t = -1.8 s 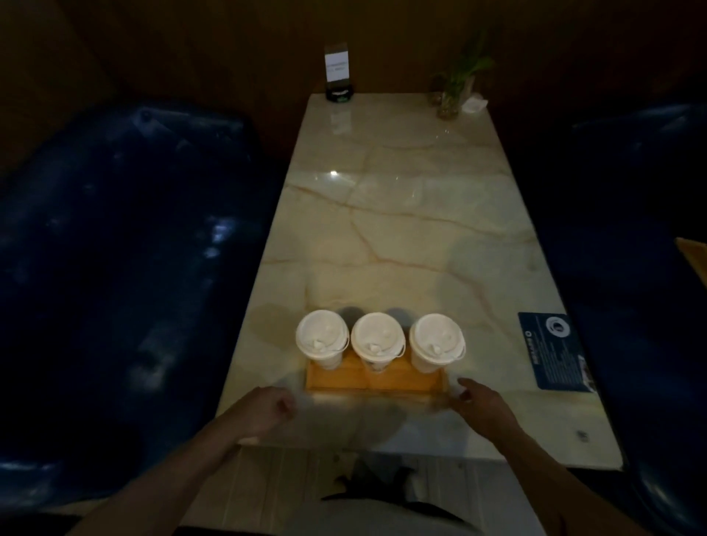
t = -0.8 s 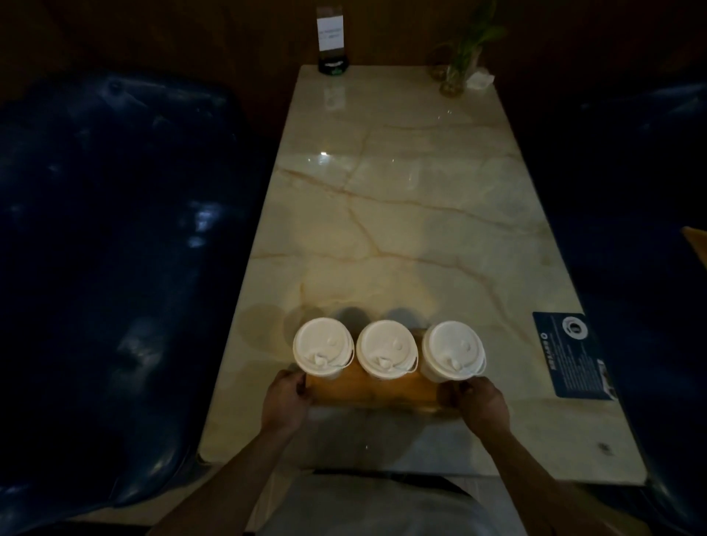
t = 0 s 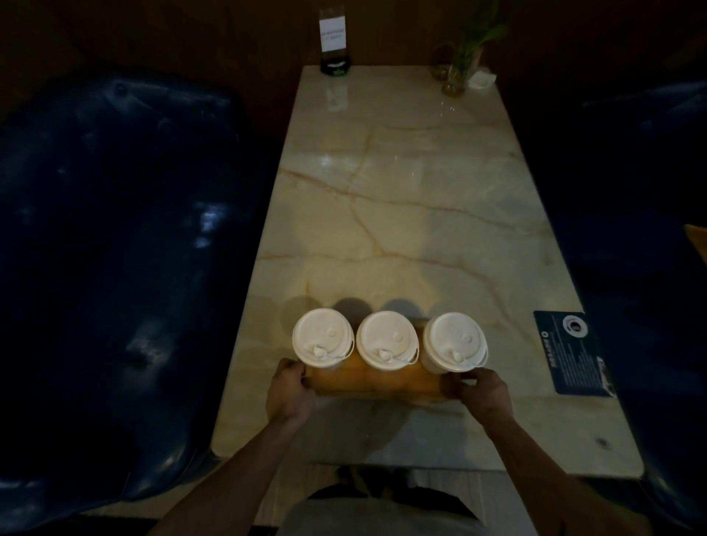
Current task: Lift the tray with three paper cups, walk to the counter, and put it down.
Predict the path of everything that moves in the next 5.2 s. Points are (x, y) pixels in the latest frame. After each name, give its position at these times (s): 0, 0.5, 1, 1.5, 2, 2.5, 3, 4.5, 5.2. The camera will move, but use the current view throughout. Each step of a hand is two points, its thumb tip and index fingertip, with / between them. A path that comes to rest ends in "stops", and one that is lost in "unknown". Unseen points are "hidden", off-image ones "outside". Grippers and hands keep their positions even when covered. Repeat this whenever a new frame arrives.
wooden tray with three paper cups: (382, 371) (378, 355) (367, 360) (349, 415) outside outside outside hidden hidden
left hand: (302, 381)/(309, 373) (291, 367)/(297, 363) (287, 406)/(292, 396) (267, 507)/(277, 498) outside outside unknown
right hand: (451, 383)/(453, 378) (457, 365)/(453, 353) (450, 352)/(437, 331) (422, 370)/(410, 363) (343, 439)/(328, 436) outside outside unknown

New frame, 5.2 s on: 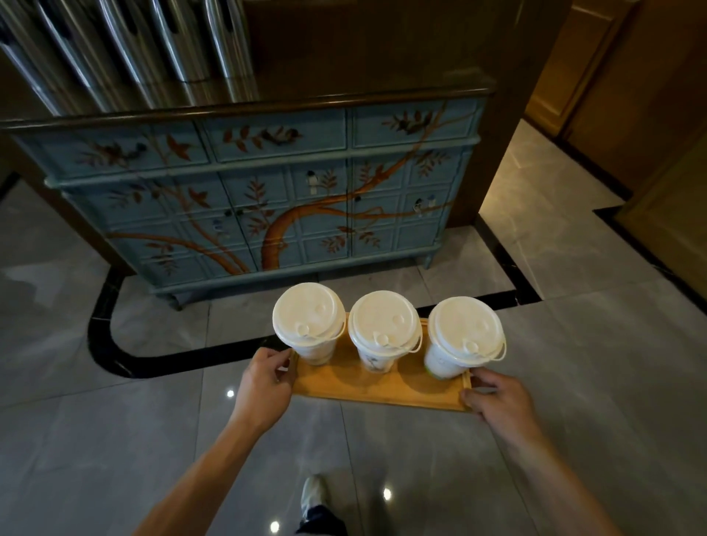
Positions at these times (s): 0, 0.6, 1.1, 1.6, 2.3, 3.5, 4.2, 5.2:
wooden tray with three paper cups: (382, 370) (309, 274) (311, 209) (325, 141) (316, 86) (312, 67) (322, 63) (323, 69)
left hand: (292, 364)/(297, 347) (226, 279)/(242, 274) (240, 221)/(255, 215) (264, 152)/(274, 156) (260, 102)/(267, 103) (268, 70)/(276, 61) (279, 71)/(288, 69) (278, 75)/(282, 74)
right hand: (457, 394)/(453, 373) (373, 292)/(368, 271) (367, 221)/(362, 209) (376, 151)/(371, 135) (362, 96)/(356, 76) (350, 71)/(350, 67) (356, 68)/(353, 63) (358, 70)/(356, 69)

